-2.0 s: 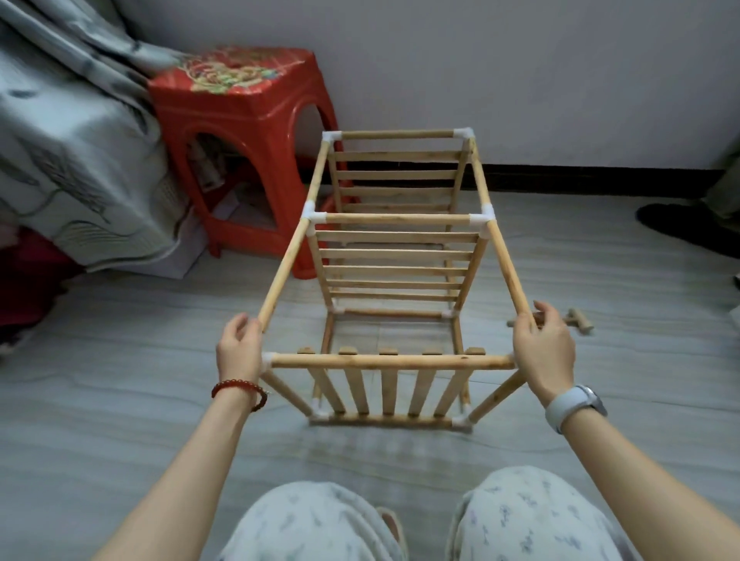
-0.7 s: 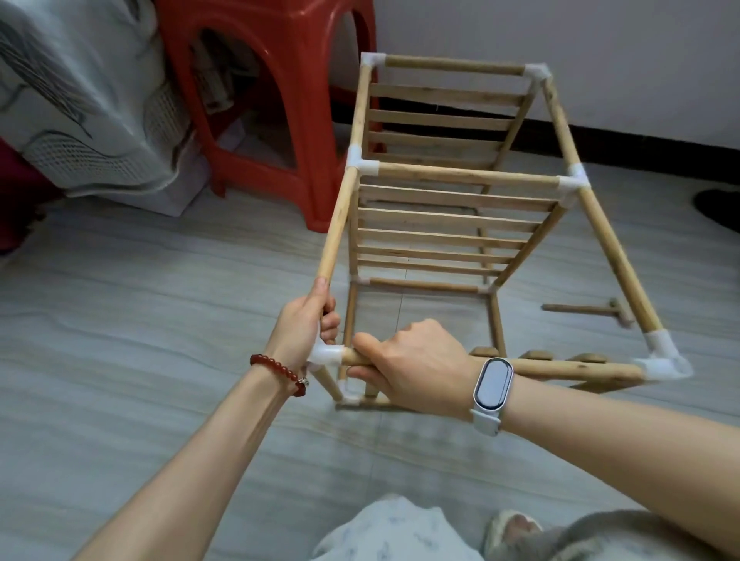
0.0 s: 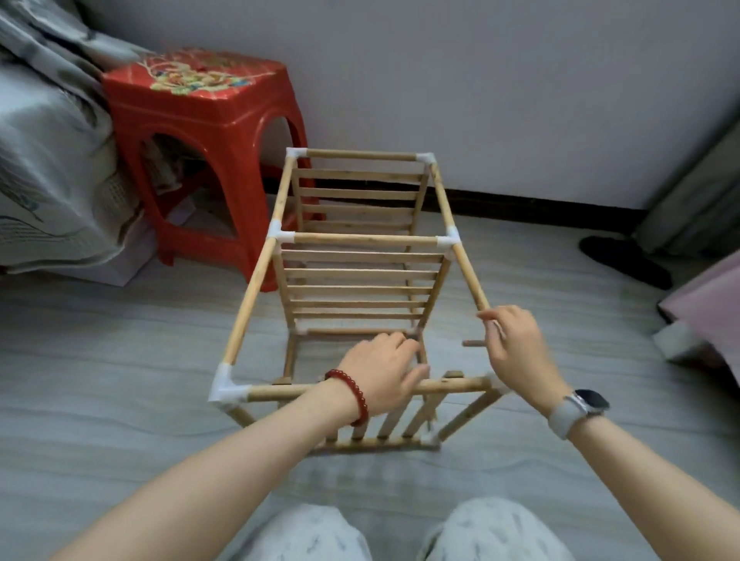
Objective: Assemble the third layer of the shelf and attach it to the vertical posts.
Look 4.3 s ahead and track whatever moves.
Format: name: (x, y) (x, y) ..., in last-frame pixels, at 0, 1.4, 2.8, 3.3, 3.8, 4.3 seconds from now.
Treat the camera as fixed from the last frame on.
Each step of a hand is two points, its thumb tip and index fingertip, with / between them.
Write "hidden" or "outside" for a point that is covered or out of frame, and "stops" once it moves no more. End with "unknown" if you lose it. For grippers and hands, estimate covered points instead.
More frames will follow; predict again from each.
wooden slatted shelf rack: (361, 295) (382, 296) (352, 281) (353, 279) (351, 279) (355, 288)
left hand: (420, 357)/(415, 341) (497, 386)/(480, 398) (477, 285)/(458, 295) (426, 249)/(413, 225) (422, 242)/(409, 236) (482, 293)/(474, 307)
right hand: (479, 326)/(470, 319) (511, 362)/(484, 371) (465, 332)/(473, 343) (469, 318)/(468, 339) (464, 313)/(466, 336) (517, 347)/(500, 346)

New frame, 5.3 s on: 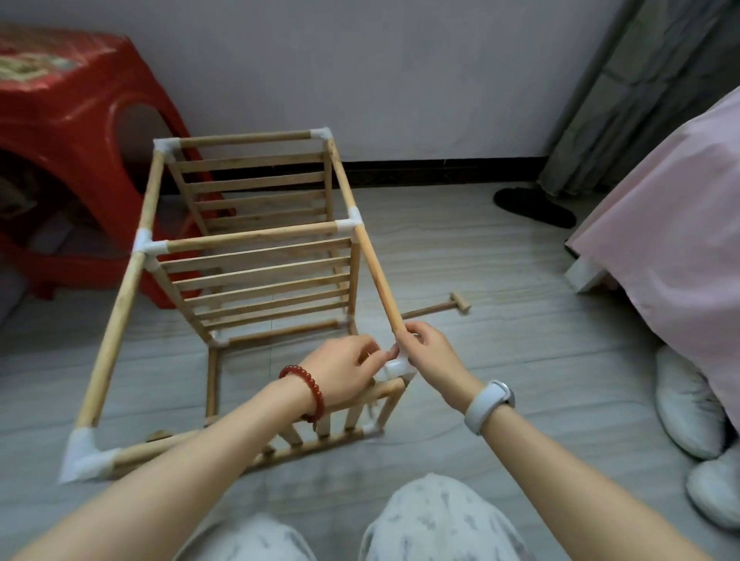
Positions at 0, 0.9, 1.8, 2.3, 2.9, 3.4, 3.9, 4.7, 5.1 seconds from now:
wooden slatted shelf rack: (254, 295) (255, 298) (241, 303) (246, 300) (255, 295) (248, 295) (247, 291) (243, 288) (244, 295)
left hand: (387, 345)/(382, 352) (395, 377)/(381, 361) (395, 371)/(378, 409) (392, 370)/(379, 391) (392, 367)/(381, 393) (395, 362)/(383, 390) (379, 393)/(358, 382) (384, 376)/(356, 388) (376, 389)/(348, 399)
right hand: (395, 328)/(391, 332) (389, 333)/(390, 340) (392, 330)/(380, 356) (394, 324)/(383, 351) (397, 322)/(384, 348) (393, 318)/(379, 343) (394, 341)/(394, 316) (384, 318)/(388, 327) (388, 313)/(386, 342)

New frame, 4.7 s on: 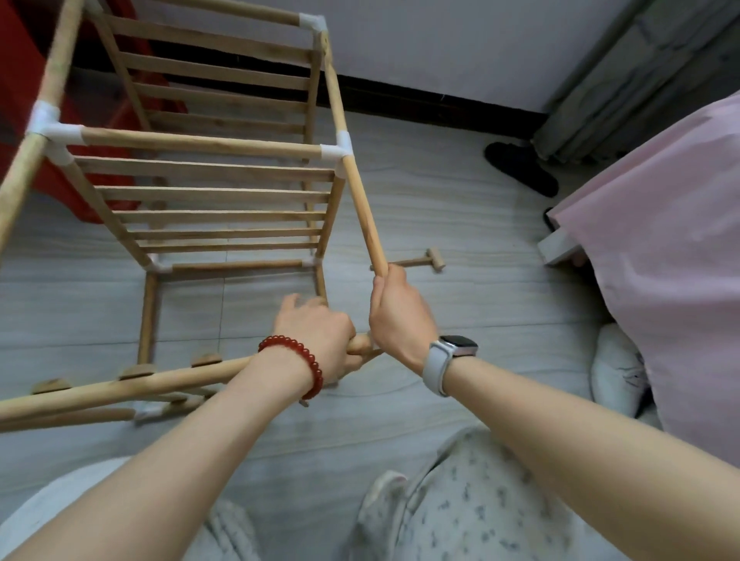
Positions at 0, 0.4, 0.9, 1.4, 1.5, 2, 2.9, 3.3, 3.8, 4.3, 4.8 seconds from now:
wooden slatted shelf rack: (202, 214) (206, 227) (199, 228) (206, 223) (203, 223) (208, 222) (213, 223) (222, 231) (220, 154) (222, 164) (227, 178)
left hand: (366, 339)/(334, 350) (354, 352)/(324, 361) (329, 365)/(308, 376) (349, 355)/(327, 359) (340, 358)/(326, 338) (297, 378)/(253, 358) (231, 349)/(231, 338) (227, 192)/(221, 184) outside outside outside
right hand: (374, 274)/(376, 284) (380, 270)/(372, 301) (363, 281)/(356, 303) (362, 285)/(354, 295) (360, 299)/(356, 281) (362, 291)/(342, 312) (329, 323)/(352, 289) (409, 191)/(410, 162) outside outside (330, 27)/outside

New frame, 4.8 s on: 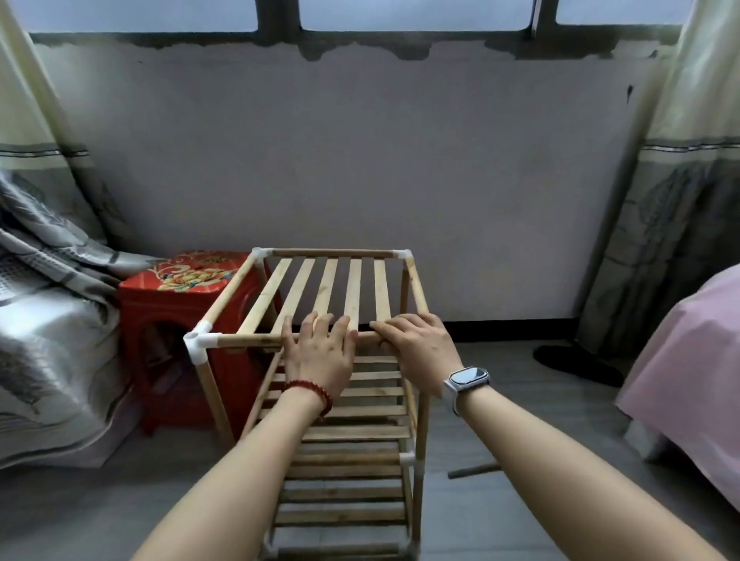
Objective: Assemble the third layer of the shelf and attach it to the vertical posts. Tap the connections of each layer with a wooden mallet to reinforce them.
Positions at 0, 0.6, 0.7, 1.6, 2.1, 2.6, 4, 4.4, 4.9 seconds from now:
wooden slatted shelf rack: (330, 405) (342, 414) stops
small wooden mallet: (480, 470) (480, 470) (480, 470) (510, 484) (510, 409) (449, 372) (483, 278) (493, 289) (489, 327)
left hand: (352, 329)/(348, 314) (485, 476)/(487, 445) (479, 487)/(475, 460) (470, 514)/(459, 493) (506, 376)/(495, 394) (441, 334)/(430, 349) (412, 341)/(397, 321) (412, 342)/(399, 321) (408, 346)/(398, 316)
right hand: (383, 342)/(369, 320) (528, 480)/(519, 470) (531, 503)/(522, 493) (520, 510)/(520, 498) (540, 439)/(533, 439) (477, 397)/(472, 413) (486, 292)/(481, 284) (502, 305)/(497, 313) (490, 330)/(491, 285)

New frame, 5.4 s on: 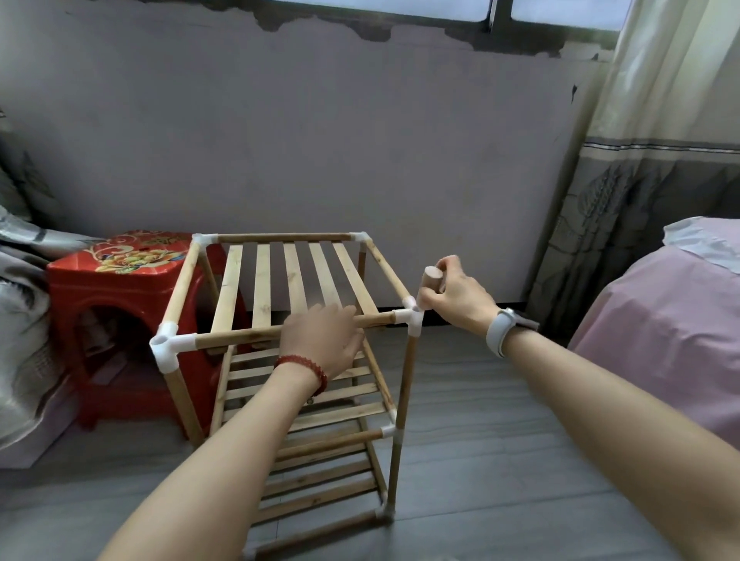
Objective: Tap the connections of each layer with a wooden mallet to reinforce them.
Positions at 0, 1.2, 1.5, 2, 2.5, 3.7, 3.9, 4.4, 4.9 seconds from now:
wooden slatted shelf rack: (303, 387) (303, 387) (306, 388) (317, 395) (370, 398) (374, 399) stops
small wooden mallet: (439, 289) (442, 288) (382, 322) (410, 308) (528, 283) (539, 314) (533, 341) (546, 310) (446, 330)
left hand: (363, 326)/(356, 299) (359, 331)/(355, 299) (265, 317)/(259, 294) (271, 376)/(293, 343) (484, 348)/(481, 330) (452, 354)/(432, 317) (448, 352)/(429, 318) (451, 354)/(426, 317) (379, 341)/(376, 310)
right hand: (420, 287)/(433, 271) (408, 278)/(424, 279) (359, 297)/(366, 297) (392, 282)/(396, 287) (493, 261)/(511, 269) (501, 284)/(519, 293) (505, 293)/(523, 305) (509, 282)/(526, 292) (425, 304)/(438, 315)

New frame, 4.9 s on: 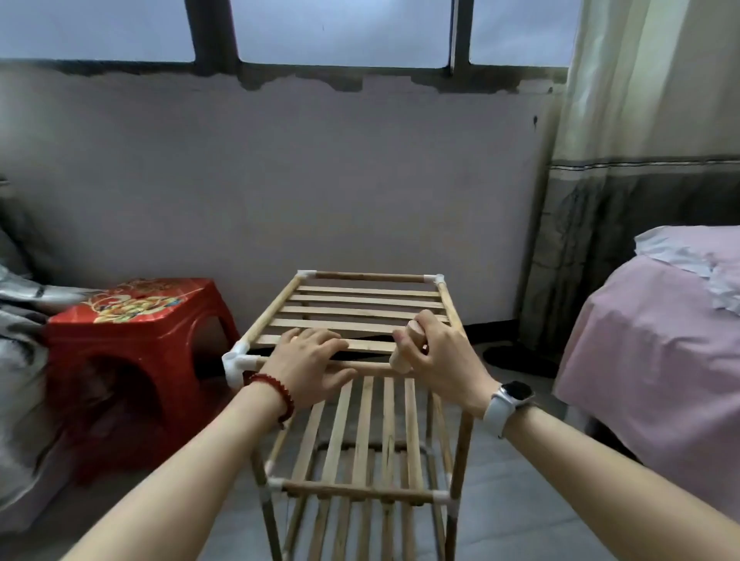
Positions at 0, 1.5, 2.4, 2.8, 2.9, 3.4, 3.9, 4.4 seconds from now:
wooden slatted shelf rack: (364, 426) (361, 418) (361, 418) (361, 418) (361, 418) (359, 417) (358, 411) (350, 412)
small wooden mallet: (419, 350) (527, 258) (504, 352) (496, 345) (507, 296) (451, 346) (382, 355) (441, 316)
left hand: (359, 366)/(356, 337) (453, 357)/(445, 352) (442, 362)/(448, 338) (436, 362)/(446, 336) (436, 361)/(446, 336) (407, 375)/(409, 334) (262, 360)/(265, 341) (378, 398)/(388, 354)
right hand: (397, 327)/(410, 336) (496, 233)/(512, 234) (467, 317)/(480, 306) (463, 329)/(476, 327) (481, 272)/(496, 277) (434, 318)/(443, 322) (360, 339)/(370, 340) (420, 305)/(431, 305)

